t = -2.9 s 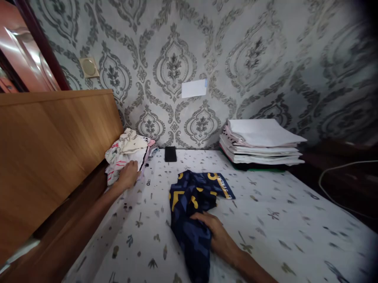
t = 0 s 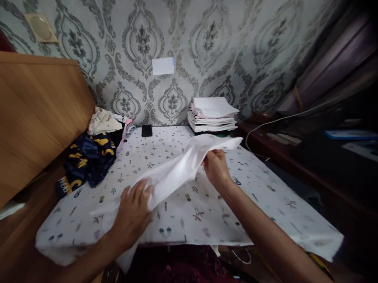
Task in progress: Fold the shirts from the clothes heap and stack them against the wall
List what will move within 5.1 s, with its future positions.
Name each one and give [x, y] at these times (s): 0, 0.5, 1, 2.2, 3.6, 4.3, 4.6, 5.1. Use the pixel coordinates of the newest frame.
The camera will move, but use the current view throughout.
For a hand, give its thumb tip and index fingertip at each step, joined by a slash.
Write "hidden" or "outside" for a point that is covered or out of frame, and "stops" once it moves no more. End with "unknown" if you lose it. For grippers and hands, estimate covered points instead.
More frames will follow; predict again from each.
white T-shirt: [171, 175] [228, 168] [177, 178] [168, 168] [174, 186] [168, 189] [171, 186] [169, 183]
left hand: [147, 204]/[152, 190] [103, 160]/[105, 159] [129, 165]/[130, 162] [128, 148]/[126, 146] unknown
right hand: [198, 150]/[202, 155] [346, 120]/[351, 121] [213, 156]/[214, 150] [198, 132]/[199, 126] [245, 208]/[251, 218] [195, 141]/[191, 140] [194, 138]/[194, 138] [193, 143]/[190, 141]

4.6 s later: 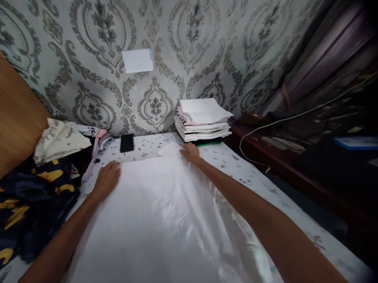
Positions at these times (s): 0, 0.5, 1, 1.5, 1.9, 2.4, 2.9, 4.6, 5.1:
white T-shirt: [159, 220] [157, 220] [157, 226] [160, 234] [160, 232] [160, 233] [154, 225] [155, 214] [156, 219]
left hand: [119, 169]/[119, 164] [119, 168]/[119, 164] [117, 169]/[118, 164] [134, 209]/[136, 196] [133, 209]/[136, 196] [132, 231]/[138, 211] [126, 254]/[133, 227] [111, 166]/[112, 161] [109, 164]/[109, 167]
right hand: [183, 149]/[183, 149] [183, 159]/[179, 155] [205, 168]/[204, 161] [241, 215]/[243, 217] [253, 218]/[253, 221] [268, 262]/[276, 273] unknown

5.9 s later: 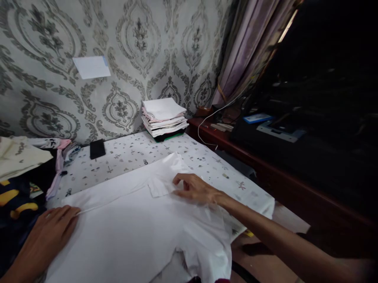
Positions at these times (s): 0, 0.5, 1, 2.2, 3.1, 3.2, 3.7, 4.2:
white T-shirt: [136, 228] [140, 224] [139, 223] [141, 220] [145, 215] [146, 215] [144, 222] [146, 225]
left hand: [75, 216]/[79, 214] [97, 193]/[97, 193] [97, 193]/[97, 193] [97, 193]/[98, 193] [169, 188]/[176, 193] [169, 191]/[178, 195] [170, 200]/[177, 194] [150, 197]/[154, 197]
right hand: [175, 187]/[175, 184] [178, 153]/[176, 153] [177, 154]/[178, 154] [178, 153]/[178, 152] [179, 153]/[178, 151] [179, 153]/[179, 151] [171, 155]/[166, 149] [162, 176]/[160, 163]

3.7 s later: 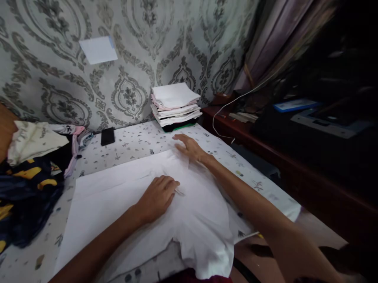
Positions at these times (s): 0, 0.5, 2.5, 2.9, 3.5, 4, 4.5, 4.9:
white T-shirt: [145, 208] [147, 211] [135, 210] [135, 214] [127, 194] [137, 189] [139, 188] [140, 184]
left hand: [171, 192]/[179, 186] [151, 186]/[156, 186] [92, 276]/[101, 252] outside/[76, 273] unknown
right hand: [177, 146]/[173, 140] [166, 166]/[166, 154] [233, 263]/[227, 266] [228, 258]/[226, 266] [198, 160]/[196, 163] [210, 184]/[212, 187] [212, 177]/[211, 180] [213, 179]/[207, 173]

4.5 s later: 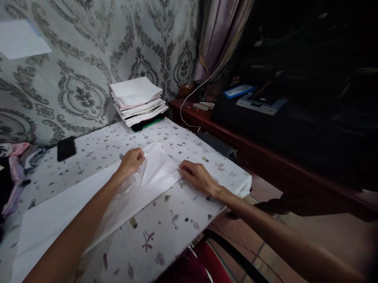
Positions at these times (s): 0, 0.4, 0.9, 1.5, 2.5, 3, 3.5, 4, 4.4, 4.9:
white T-shirt: [106, 203] [107, 197] [107, 200] [106, 202] [109, 200] [107, 202] [109, 197] [112, 196] [113, 194] [107, 195]
left hand: [143, 157]/[143, 158] [139, 153]/[138, 155] [127, 162]/[125, 163] [118, 175]/[124, 170] [155, 159]/[157, 157] [142, 158]/[141, 159] [124, 155]/[126, 154] [69, 227]/[63, 229] [47, 231]/[45, 235] outside/[5, 247]
right hand: [180, 170]/[180, 173] [182, 172]/[177, 167] [176, 169]/[172, 167] [142, 175]/[136, 167] [180, 171]/[181, 175] [181, 172]/[175, 168] [182, 172]/[176, 167] [131, 170]/[126, 168] [131, 168]/[130, 171] [99, 199]/[96, 200]

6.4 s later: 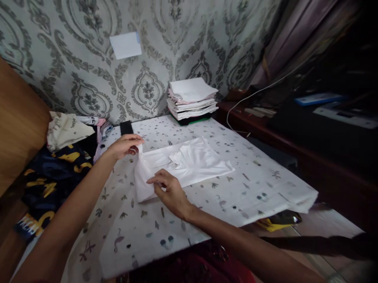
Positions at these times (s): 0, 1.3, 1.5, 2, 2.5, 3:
white T-shirt: [177, 165] [186, 165] stops
left hand: [145, 143]/[144, 142] [144, 151]/[143, 152] [143, 154]/[144, 154] [148, 203]/[156, 199] [146, 208]/[151, 205] [143, 217]/[148, 213]
right hand: [157, 185]/[145, 185] [163, 161]/[157, 155] [158, 162]/[157, 153] stops

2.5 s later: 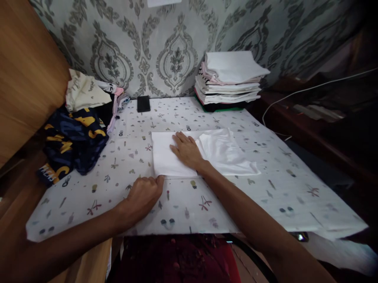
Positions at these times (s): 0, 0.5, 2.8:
white T-shirt: [200, 154] [200, 154] [227, 149]
left hand: [152, 186]/[157, 185] [148, 194]/[154, 191] [244, 147]/[234, 134]

